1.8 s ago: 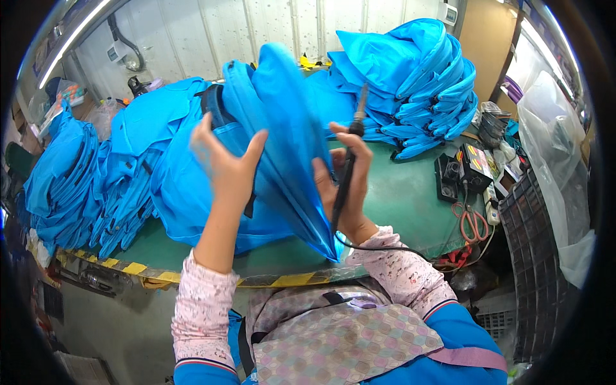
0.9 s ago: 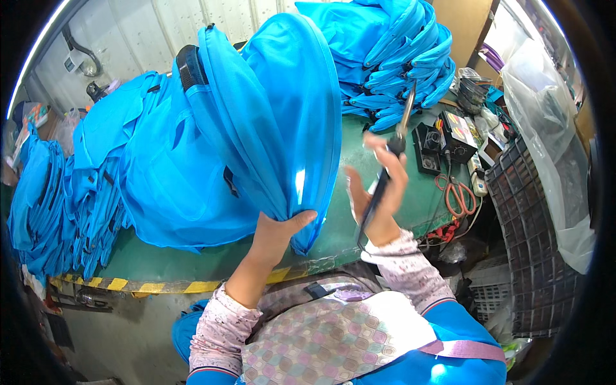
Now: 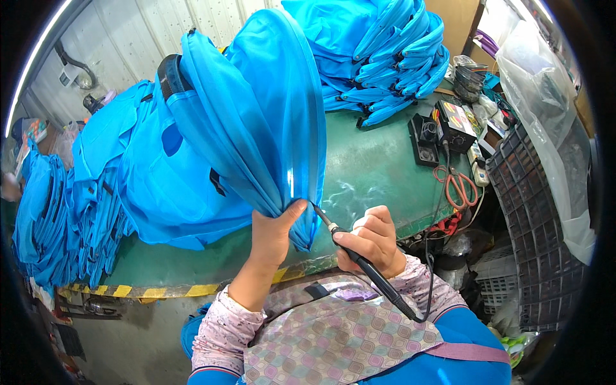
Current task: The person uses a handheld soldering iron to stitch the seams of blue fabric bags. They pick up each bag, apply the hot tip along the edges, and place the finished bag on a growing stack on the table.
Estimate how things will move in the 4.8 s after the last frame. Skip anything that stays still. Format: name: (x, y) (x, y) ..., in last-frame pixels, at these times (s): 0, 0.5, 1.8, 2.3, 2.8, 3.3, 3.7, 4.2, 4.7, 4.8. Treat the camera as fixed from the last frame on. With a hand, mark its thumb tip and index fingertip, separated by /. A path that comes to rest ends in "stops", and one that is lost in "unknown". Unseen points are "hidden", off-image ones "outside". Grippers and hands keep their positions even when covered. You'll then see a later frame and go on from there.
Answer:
black soldering iron: (362, 260) (378, 231) (336, 265) (390, 181) (365, 148) (391, 135) (355, 129) (358, 268) (341, 250) (353, 254)
blue fabric bag with bear print: (243, 140) (241, 138) (253, 133) (252, 139) (246, 145) (233, 139) (237, 138) (275, 122) stops
left hand: (303, 202)/(291, 181) (301, 203)/(282, 177) (293, 213)/(283, 199) (284, 220)/(279, 206) (157, 117)/(145, 100) (91, 54)/(86, 32) (283, 238)/(277, 215) (293, 209)/(280, 183) (289, 206)/(282, 190) (285, 205)/(278, 192)
right hand: (335, 244)/(336, 234) (342, 223)/(348, 210) (308, 251)/(302, 239) (369, 177)/(380, 158) (337, 153)/(348, 136) (336, 137)/(374, 117) (313, 134)/(339, 106) (331, 259)/(333, 247) (314, 237)/(315, 226) (321, 238)/(325, 227)

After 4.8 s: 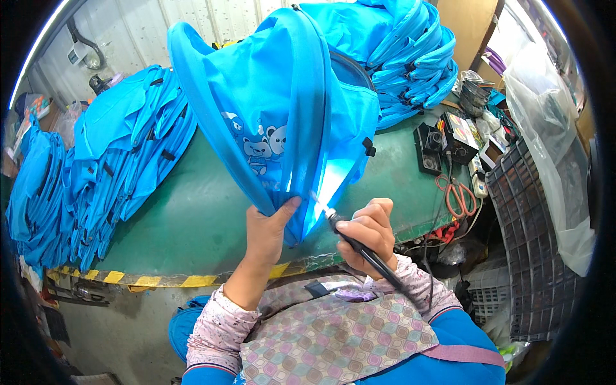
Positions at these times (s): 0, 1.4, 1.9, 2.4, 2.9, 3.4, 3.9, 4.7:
black soldering iron: (362, 250) (403, 191) (384, 91) (419, 142) (422, 147) (403, 155) (380, 138) (370, 126)
blue fabric bag with bear print: (286, 117) (304, 103) (325, 42) (365, 15) (371, 25) stops
blue fabric bag with bear print: (120, 117) (120, 117) (120, 117) (120, 117) (120, 117) (116, 121) (148, 93) (271, 126)
left hand: (294, 199)/(287, 186) (295, 191)/(283, 185) (313, 163)/(307, 115) (389, 44)/(391, 27) (354, 70)/(371, 56) (165, 124)/(143, 118) (201, 196)/(159, 187) (300, 203)/(299, 191)
right hand: (330, 233)/(337, 221) (392, 195)/(395, 169) (341, 107)/(383, 73) (400, 142)/(419, 128) (409, 142)/(417, 130) (390, 158)/(399, 138) (352, 151)/(378, 121) (326, 128)/(371, 101)

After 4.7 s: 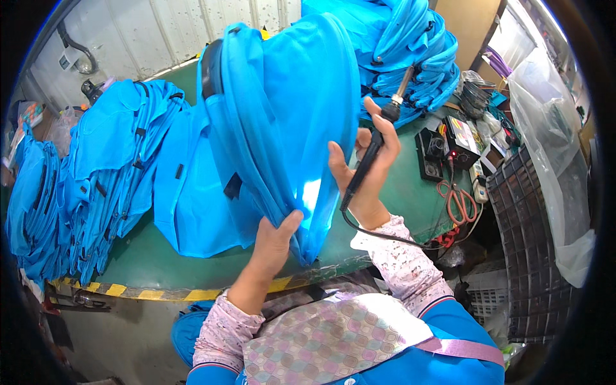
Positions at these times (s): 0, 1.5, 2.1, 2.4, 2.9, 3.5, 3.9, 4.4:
black soldering iron: (375, 142) (368, 183) (375, 216) (381, 274) (369, 276) (406, 154) (471, 186) (378, 129)
blue fabric bag with bear print: (269, 140) (288, 144) (294, 149) (296, 147) (298, 145) (312, 142) (290, 125) (276, 144)
left hand: (302, 218)/(300, 204) (288, 225)/(281, 206) (321, 226)/(313, 208) (323, 224)/(314, 208) (325, 222)/(318, 211) (257, 101)/(233, 88) (155, 45)/outside (286, 302)/(283, 259)
right hand: (329, 144)/(377, 115) (334, 195)/(353, 173) (345, 210)/(357, 199) (351, 262)/(358, 247) (345, 257)/(348, 246) (386, 151)/(405, 132) (421, 172)/(472, 157) (337, 133)/(368, 101)

